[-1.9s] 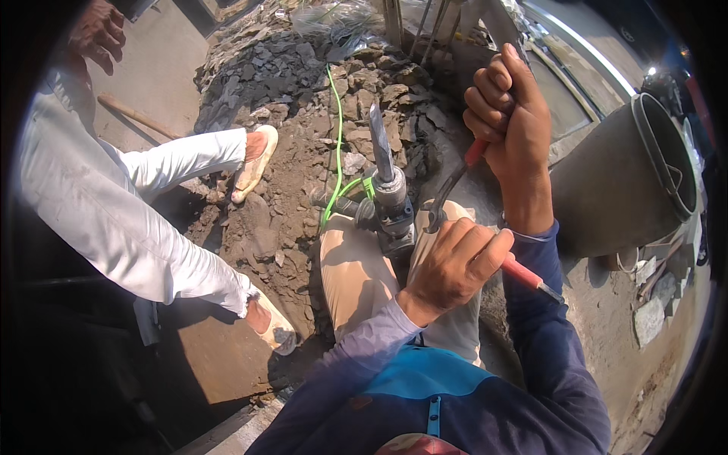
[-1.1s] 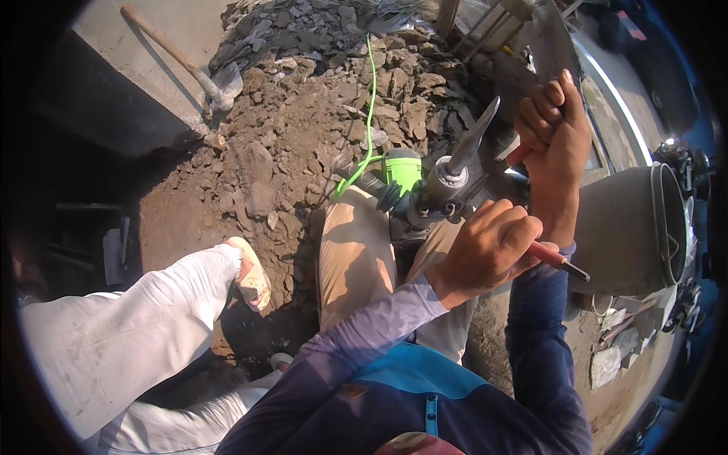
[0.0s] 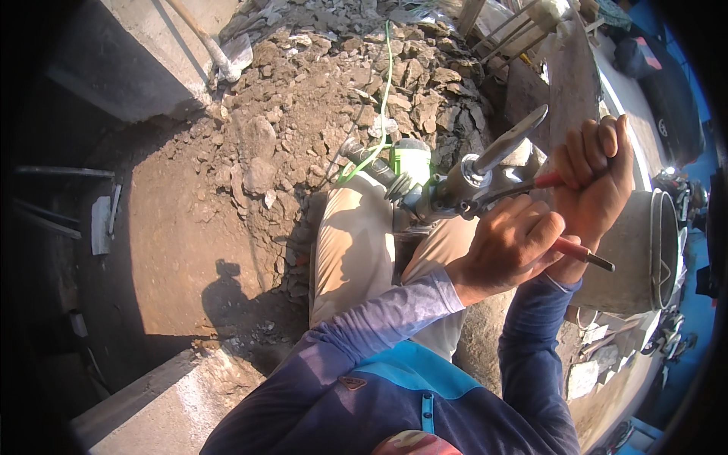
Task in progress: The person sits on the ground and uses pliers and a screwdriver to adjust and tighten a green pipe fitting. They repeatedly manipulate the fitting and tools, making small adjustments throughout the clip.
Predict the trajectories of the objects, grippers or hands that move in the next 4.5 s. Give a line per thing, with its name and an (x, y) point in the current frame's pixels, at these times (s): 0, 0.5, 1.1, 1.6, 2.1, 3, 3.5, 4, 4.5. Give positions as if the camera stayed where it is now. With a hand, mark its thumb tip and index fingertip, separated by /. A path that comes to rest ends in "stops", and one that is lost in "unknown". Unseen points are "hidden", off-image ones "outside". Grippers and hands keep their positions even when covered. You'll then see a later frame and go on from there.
red-handled pincer pliers: (496, 197) (485, 201) (482, 203) (479, 208) (495, 206) (501, 201) (495, 203) (490, 204) (481, 204)
left hand: (568, 242)/(553, 229) (569, 228)/(550, 147) (568, 219)/(571, 166) (559, 220)/(572, 192) (569, 269)/(576, 250) (587, 254)/(598, 235) (598, 246)/(587, 190) (604, 257)/(575, 134) (602, 265)/(581, 143)
right hand: (624, 118)/(609, 156) (638, 124)/(606, 137) (598, 190)/(623, 144) (660, 276)/(631, 127) (650, 166)/(629, 167) (641, 131)/(623, 139) (641, 132)/(626, 137) (673, 190)/(620, 103) (586, 244)/(623, 126)

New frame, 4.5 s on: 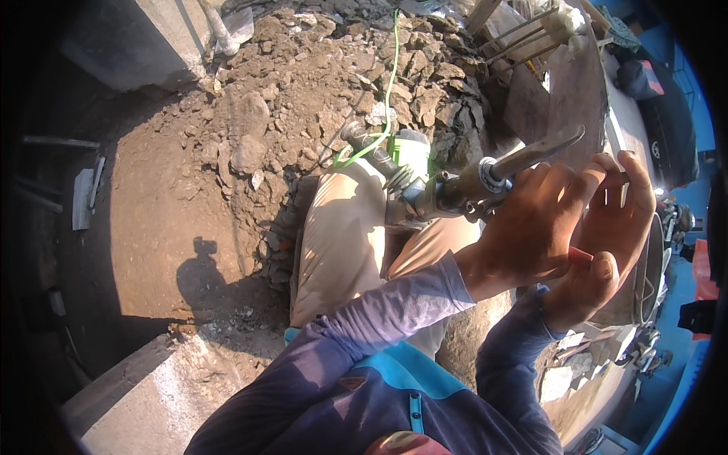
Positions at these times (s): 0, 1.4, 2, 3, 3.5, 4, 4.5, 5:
red-handled pincer pliers: (491, 207) (500, 207) (501, 209) (540, 296) (508, 217) (505, 211) (503, 212) (500, 222)
left hand: (604, 280)/(596, 159) (596, 288)/(609, 209) (599, 286)/(605, 200) (536, 301)/(605, 246) (574, 290)/(611, 236) (589, 285)/(612, 207) (581, 275)/(609, 187) (568, 301)/(611, 225)
right hand: (601, 261)/(638, 150) (632, 198)/(636, 159) (643, 190)/(634, 161) (630, 290)/(631, 257) (650, 212)/(644, 185) (639, 181)/(630, 156) (641, 191)/(630, 158) (639, 238)/(634, 212)

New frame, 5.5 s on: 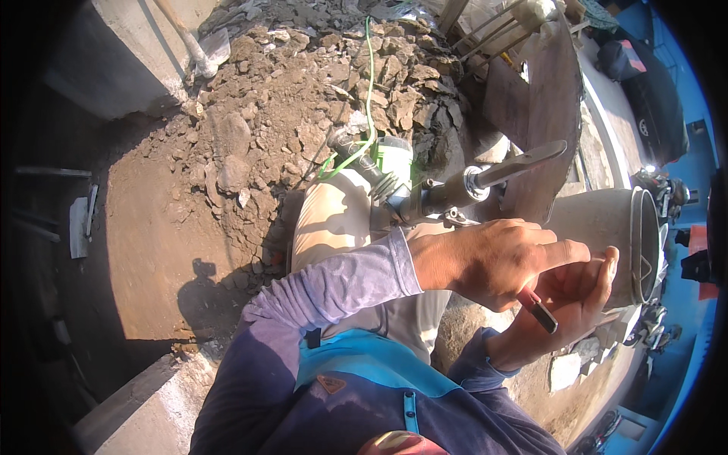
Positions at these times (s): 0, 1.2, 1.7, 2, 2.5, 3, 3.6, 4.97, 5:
red-handled pincer pliers: (528, 298) (480, 210) (475, 209) (557, 243) (555, 246) (553, 262) (483, 216) (561, 252) (561, 251)
left hand: (520, 306)/(586, 247) (580, 280)/(579, 172) (576, 251)/(564, 158) (582, 238)/(559, 147) (581, 265)/(565, 168) (580, 280)/(571, 192) (575, 272)/(587, 184) (588, 266)/(566, 152) (587, 266)/(567, 151)
right hand: (610, 262)/(608, 239) (613, 151)/(599, 131) (609, 148)/(595, 125) (653, 276)/(611, 134) (606, 215)/(591, 159) (599, 232)/(589, 190) (617, 186)/(601, 171) (652, 231)/(610, 156) (649, 225)/(609, 157)

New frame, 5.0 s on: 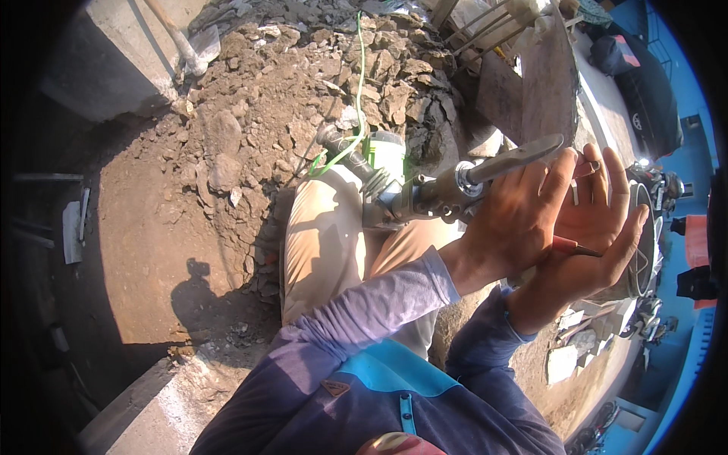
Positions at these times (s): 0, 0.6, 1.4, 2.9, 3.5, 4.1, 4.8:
red-handled pincer pliers: (560, 243) (558, 249) (554, 270) (478, 206) (480, 205) (479, 204) (471, 212)
left hand: (587, 258)/(564, 142) (582, 270)/(576, 149) (570, 283)/(590, 188) (571, 229)/(580, 147) (576, 240)/(587, 154) (578, 249)/(587, 157) (579, 238)/(560, 147)
right hand: (648, 217)/(606, 149) (637, 215)/(601, 171) (634, 253)/(606, 207) (618, 158)/(589, 139) (600, 166)/(586, 132) (604, 163)/(589, 143) (655, 249)/(608, 155)

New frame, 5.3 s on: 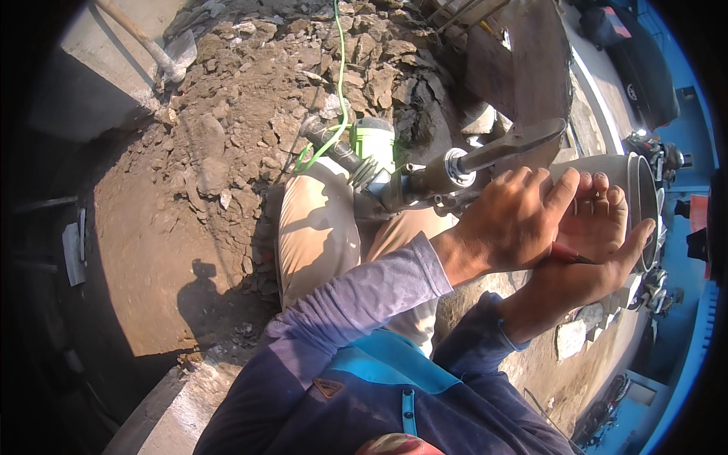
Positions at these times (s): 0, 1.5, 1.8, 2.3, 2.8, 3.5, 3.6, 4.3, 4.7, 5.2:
red-handled pincer pliers: (466, 199) (466, 196) (466, 198) (550, 236) (552, 237) (548, 245) (547, 244) (467, 193) stops
left hand: (549, 215)/(571, 164) (553, 199)/(565, 132) (576, 228)/(561, 138) (568, 221)/(553, 135) (576, 246)/(555, 147) (568, 248)/(561, 159) (563, 241)/(558, 155) (570, 249)/(568, 146) (571, 244)/(565, 144) (546, 213)/(557, 130)
right hand: (648, 232)/(614, 184) (658, 213)/(610, 123) (665, 249)/(617, 144) (661, 231)/(611, 159) (654, 226)/(607, 184) (653, 245)/(605, 195) (651, 243)/(606, 185) (614, 132)/(599, 130) (607, 126)/(593, 127) (611, 123)/(597, 124)

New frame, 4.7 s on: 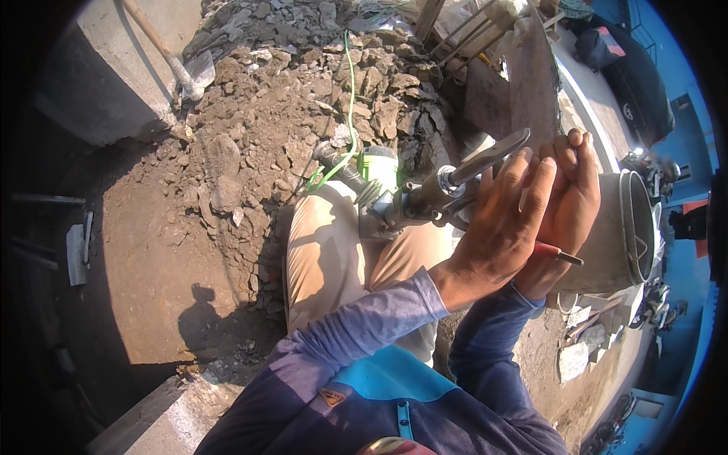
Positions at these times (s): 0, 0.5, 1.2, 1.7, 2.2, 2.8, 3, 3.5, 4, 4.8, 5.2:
red-handled pincer pliers: (462, 207) (458, 208) (455, 209) (539, 237) (538, 239) (539, 241) (539, 240) (541, 247) (539, 257) (491, 320) (476, 299)
left hand: (559, 249)/(546, 159) (535, 224)/(538, 148) (537, 229)/(543, 148) (542, 210)/(533, 137) (560, 240)/(536, 153) (563, 244)/(538, 154) (555, 221)/(537, 154) (564, 242)/(537, 167) (540, 228)/(543, 185) (509, 313)/(526, 277) (430, 283)/(434, 174)
right hand: (585, 140)/(571, 142) (588, 136)/(575, 139) (584, 143)/(572, 136) (637, 195)/(580, 118) (635, 219)/(586, 155) (647, 233)/(597, 151) (646, 232)/(596, 150) (624, 144)/(598, 161) (624, 165)/(602, 190) (597, 233)/(575, 225) (593, 229)/(579, 226)

